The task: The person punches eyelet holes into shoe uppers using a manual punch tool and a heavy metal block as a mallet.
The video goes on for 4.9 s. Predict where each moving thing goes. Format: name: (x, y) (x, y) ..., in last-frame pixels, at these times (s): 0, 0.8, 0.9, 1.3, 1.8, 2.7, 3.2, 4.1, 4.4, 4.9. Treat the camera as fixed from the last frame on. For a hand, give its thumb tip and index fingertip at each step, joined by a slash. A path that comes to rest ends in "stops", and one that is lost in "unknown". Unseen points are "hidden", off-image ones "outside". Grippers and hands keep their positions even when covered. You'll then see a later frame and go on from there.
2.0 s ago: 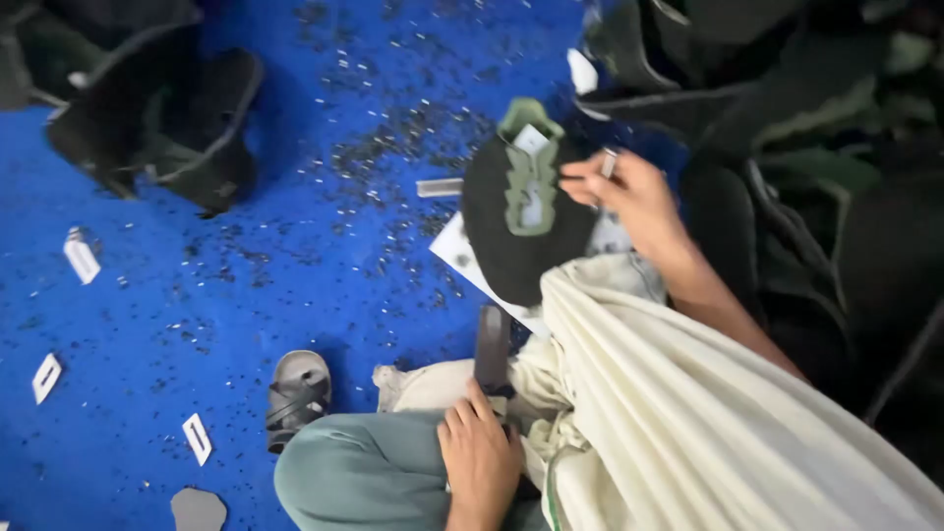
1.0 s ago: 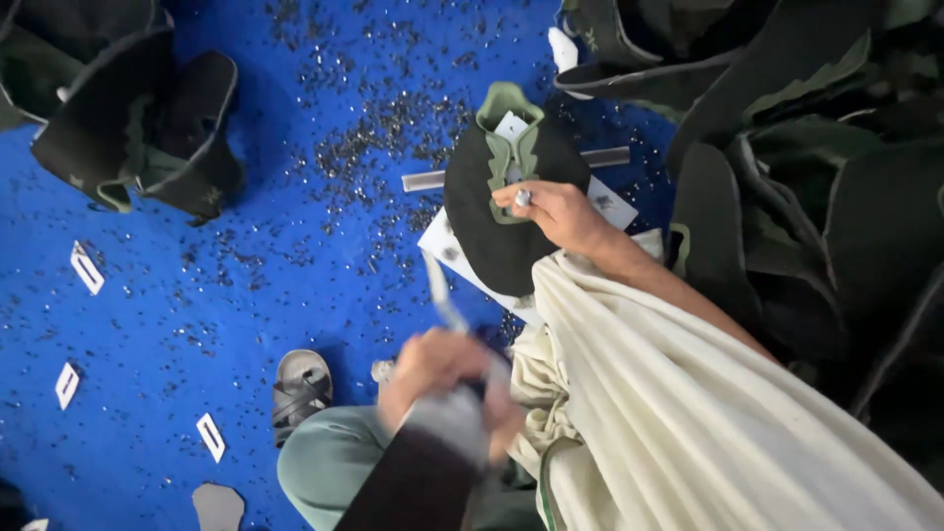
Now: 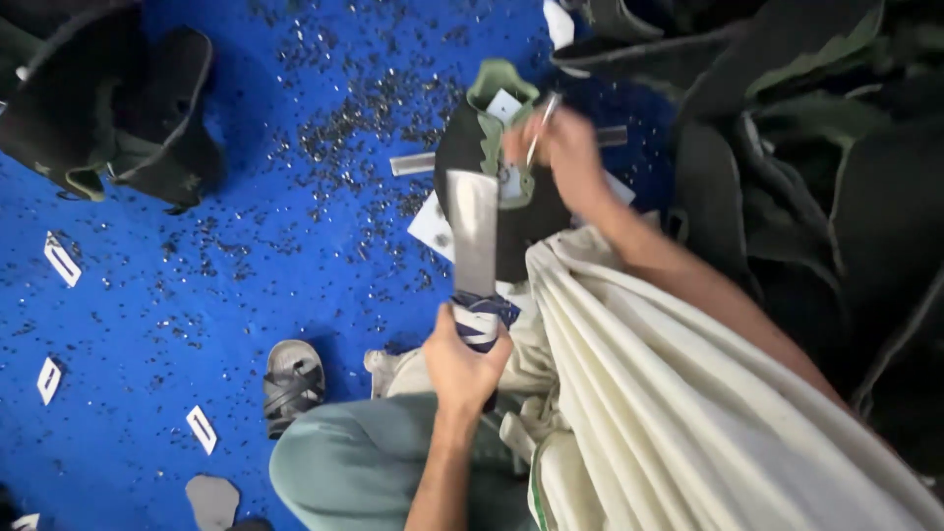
flat metal bar mallet with wrapped handle: (475, 273) (419, 273) (357, 467) (461, 265) (485, 224) (475, 277) (426, 403) (360, 312) (471, 239) (396, 444)
steel hole punch: (541, 128) (529, 102) (527, 107) (532, 90) hidden hidden (488, 176) (499, 105) stops
black shoe upper with green trim: (504, 174) (508, 175) (506, 176) (506, 178) (519, 191) (513, 172) (511, 182) (504, 180) (505, 186) (505, 179)
left hand: (503, 327)/(472, 315) (495, 332)/(453, 329) (500, 351)/(443, 347) (498, 315)/(470, 307) (504, 268)/(469, 254) (492, 328)/(458, 317) (483, 335)/(452, 328) (473, 352)/(429, 357) (487, 293)/(456, 279) (474, 331)/(425, 341)
right hand: (533, 128)/(529, 141) (519, 99)/(515, 107) (514, 111)/(512, 117) (532, 74)/(518, 90) (511, 130)/(497, 115) (495, 208)/(468, 195) (481, 184)/(468, 175) (487, 103)/(482, 109) (485, 156)/(466, 141) (481, 112)/(477, 104)

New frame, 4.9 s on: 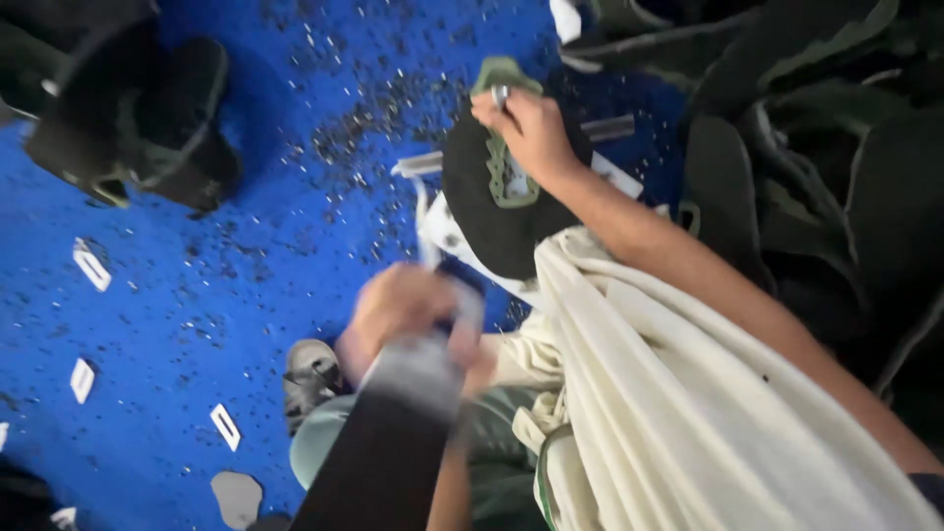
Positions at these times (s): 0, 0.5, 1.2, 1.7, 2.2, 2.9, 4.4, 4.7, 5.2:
flat metal bar mallet with wrapped handle: (395, 435) (489, 375) (489, 375) (489, 375) (489, 375) (489, 375) (378, 481) (500, 266) (389, 474)
steel hole punch: (500, 100) (620, 107) (732, 23) (634, 32) (549, 39) hidden (533, 179) (552, 157) (533, 149)
black shoe upper with green trim: (646, 47) (646, 47) (659, 19) (461, 226) (498, 65) (525, 152) (525, 164) (530, 157) (520, 164)
left hand: (472, 326)/(424, 337) (458, 336)/(421, 310) (463, 260)/(470, 248) (436, 264)/(439, 249) (451, 88)/(468, 47) (539, 254)/(533, 217) (487, 428)/(399, 372) (525, 319)/(494, 300) (493, 393)/(448, 376)
right hand: (486, 109)/(481, 101) (601, 123)/(588, 107) (700, 37)/(731, 10) (541, 196)/(556, 157) (550, 60)/(512, 5) (578, 182)/(559, 169) (531, 182)/(510, 174) (544, 171)/(533, 161) (531, 157)/(518, 157)

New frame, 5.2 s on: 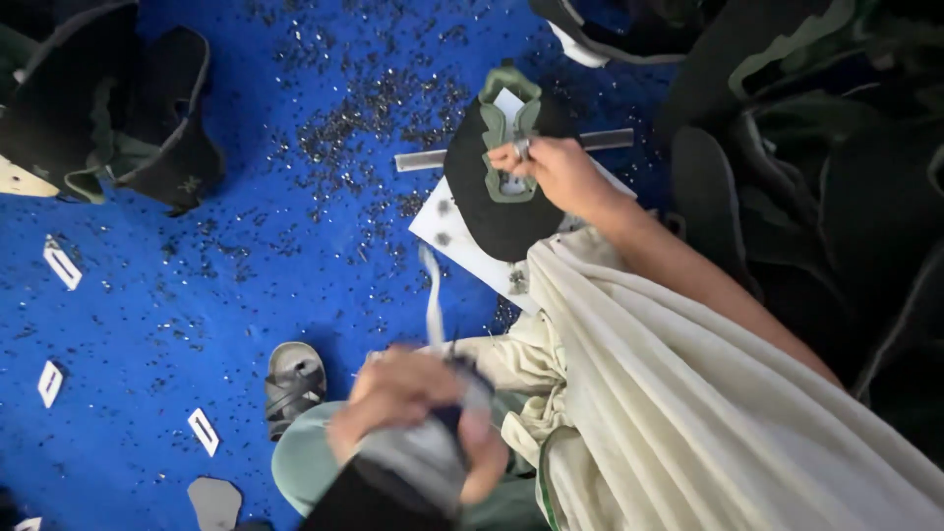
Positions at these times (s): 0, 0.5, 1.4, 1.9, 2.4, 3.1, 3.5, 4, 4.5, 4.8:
flat metal bar mallet with wrapped handle: (383, 487) (412, 303) (433, 379) (448, 277) (482, 231) (394, 491) (378, 307) (444, 265) (461, 259) (375, 488)
steel hole punch: (522, 150) (526, 119) (520, 123) (537, 85) (543, 84) (491, 160) (498, 129) (504, 99) (495, 124) (496, 89)
left hand: (489, 399)/(444, 383) (487, 350)/(434, 331) (497, 298)/(475, 292) (496, 339)/(461, 331) (507, 294)/(473, 272) (467, 396)/(419, 403) (470, 353)/(423, 345) (486, 319)/(455, 313) (488, 304)/(461, 283) (465, 381)/(398, 383)
right hand: (520, 158)/(507, 158) (519, 127)/(512, 134) (517, 131)/(505, 126) (527, 83)/(520, 93) (532, 99)/(524, 90) (485, 173)/(471, 167) (490, 120)/(485, 129) (492, 109)/(488, 120) (490, 130)/(480, 126) (491, 100)/(488, 110)

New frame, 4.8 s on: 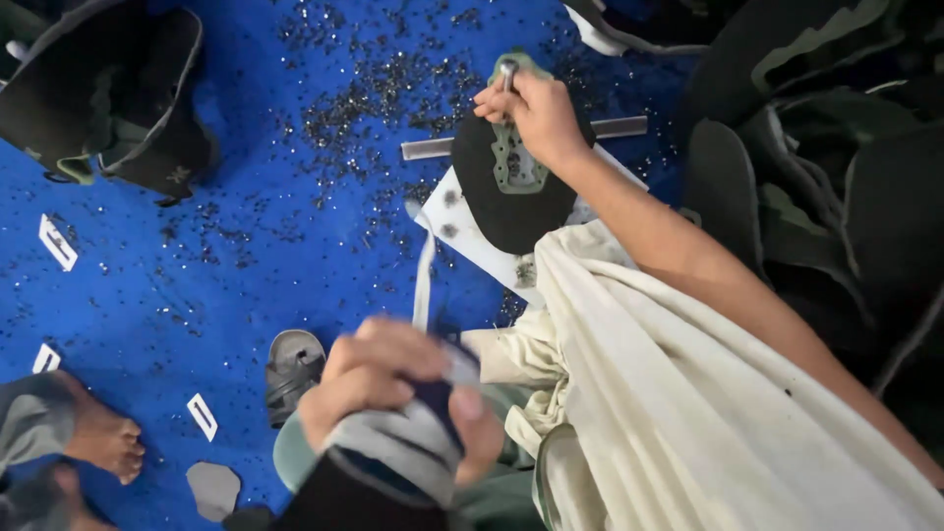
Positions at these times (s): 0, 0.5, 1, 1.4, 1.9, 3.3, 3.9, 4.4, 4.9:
flat metal bar mallet with wrapped handle: (369, 487) (398, 286) (461, 282) (475, 351) (475, 351) (475, 351) (475, 351) (481, 356) (464, 359)
steel hole punch: (507, 81) (512, 73) (551, 66) (593, 87) (599, 3) hidden hidden (546, 145) (525, 165)
black shoe upper with green trim: (519, 159) (519, 162) (522, 152) (515, 128) outside hidden hidden hidden hidden
black shoe upper with green trim: (649, 18) (649, 18) (649, 18) (649, 18) hidden (504, 70) (516, 169) stops
left hand: (464, 381)/(397, 380) (476, 335)/(430, 330) (488, 335)/(455, 315) (490, 149)/(448, 150) (402, 219)/(397, 191) (447, 70)/(444, 51) (506, 276)/(522, 230) (503, 380)/(482, 322) (494, 421)/(448, 355)
right hand: (502, 93)/(499, 103) (505, 62)/(498, 79) (557, 43)/(541, 66) (594, 89)/(585, 74) (579, 10)/outside (546, 72)/(549, 30) (585, 225)/(549, 188) (536, 156)/(527, 148) (523, 171)/(517, 167)

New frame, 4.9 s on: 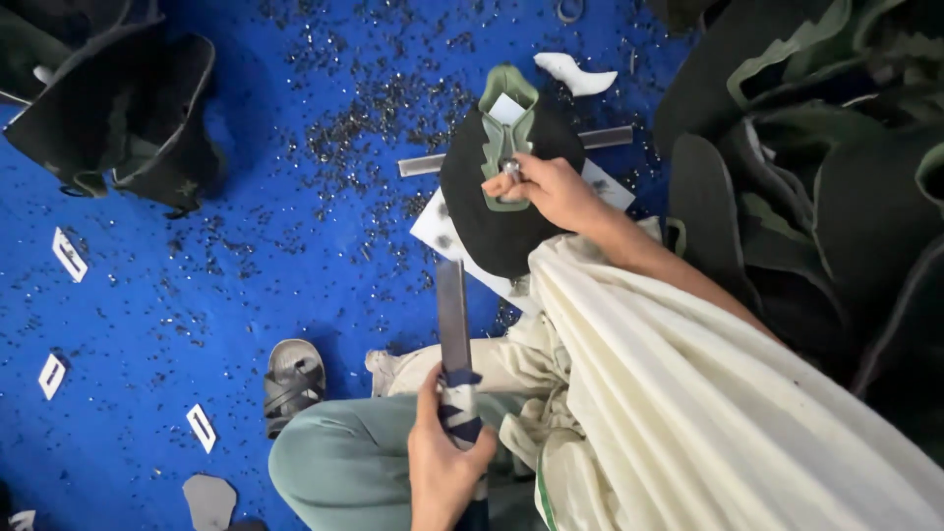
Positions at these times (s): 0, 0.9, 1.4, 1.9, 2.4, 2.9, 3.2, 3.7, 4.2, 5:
flat metal bar mallet with wrapped handle: (456, 361) (374, 496) (352, 296) (423, 259) (476, 269) (404, 437) (454, 277) (363, 518) (326, 476) (464, 249)
steel hole punch: (512, 171) (519, 153) (519, 128) (529, 99) (541, 90) (509, 109) (573, 57) (480, 163) (488, 134) (487, 131)
left hand: (487, 424)/(439, 360) (468, 421)/(406, 421) (477, 360)/(436, 356) (482, 324)/(444, 308) (501, 320)/(471, 305) (486, 337)/(461, 333) (491, 324)/(458, 313) (469, 414)/(425, 408) (460, 365)/(402, 358) (486, 292)/(455, 285)
right hand: (510, 178)/(505, 174) (512, 165)/(509, 170) (507, 131)/(506, 135) (523, 91)/(518, 102) (521, 97)/(513, 105) (498, 116)/(495, 109) (542, 82)/(535, 95) (477, 180)/(473, 184) (477, 141)/(476, 147) (475, 153)/(468, 148)

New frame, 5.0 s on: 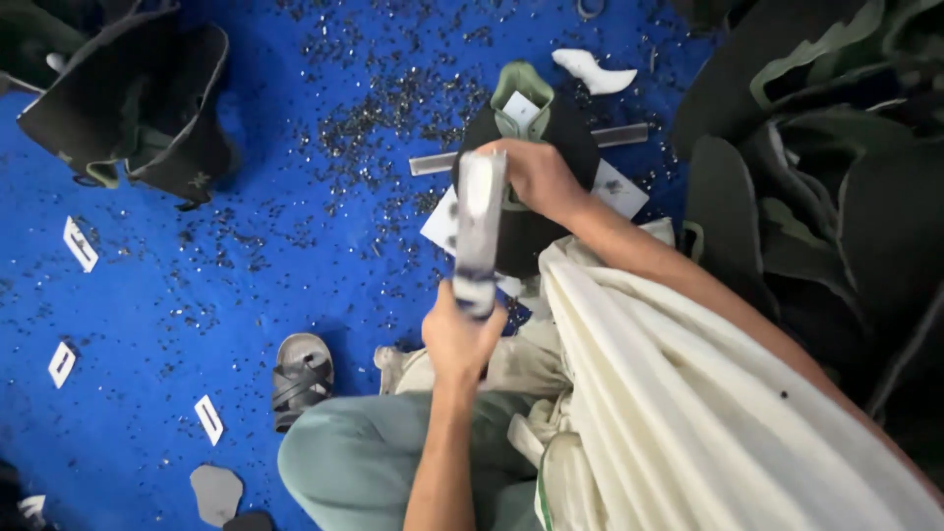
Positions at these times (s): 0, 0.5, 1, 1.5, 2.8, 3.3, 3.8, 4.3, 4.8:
flat metal bar mallet with wrapped handle: (476, 251) (398, 431) (316, 458) (449, 364) (471, 348) (471, 348) (468, 324) (466, 309) (479, 339)
steel hole punch: (503, 135) (502, 133) (508, 102) (604, 95) hidden hidden hidden (572, 138) (537, 167)
black shoe upper with green trim: hidden hidden hidden hidden (501, 221) (512, 155) (512, 171) (510, 157) (525, 179)
left hand: (497, 295)/(467, 287) (480, 335)/(446, 325) (478, 367)/(423, 364) (468, 391)/(430, 378) (462, 216)/(454, 192) (476, 249)/(501, 202) (523, 307)/(524, 245) (495, 373)/(448, 317) (502, 382)/(491, 344)
right hand: (491, 156)/(483, 152) (494, 133)/(492, 140) (496, 108)/(494, 115) (596, 73)/(576, 81) (545, 204)/(541, 138) (579, 197)/(543, 158) (572, 208)/(544, 176) (561, 141)/(548, 136) (529, 175)/(526, 176)

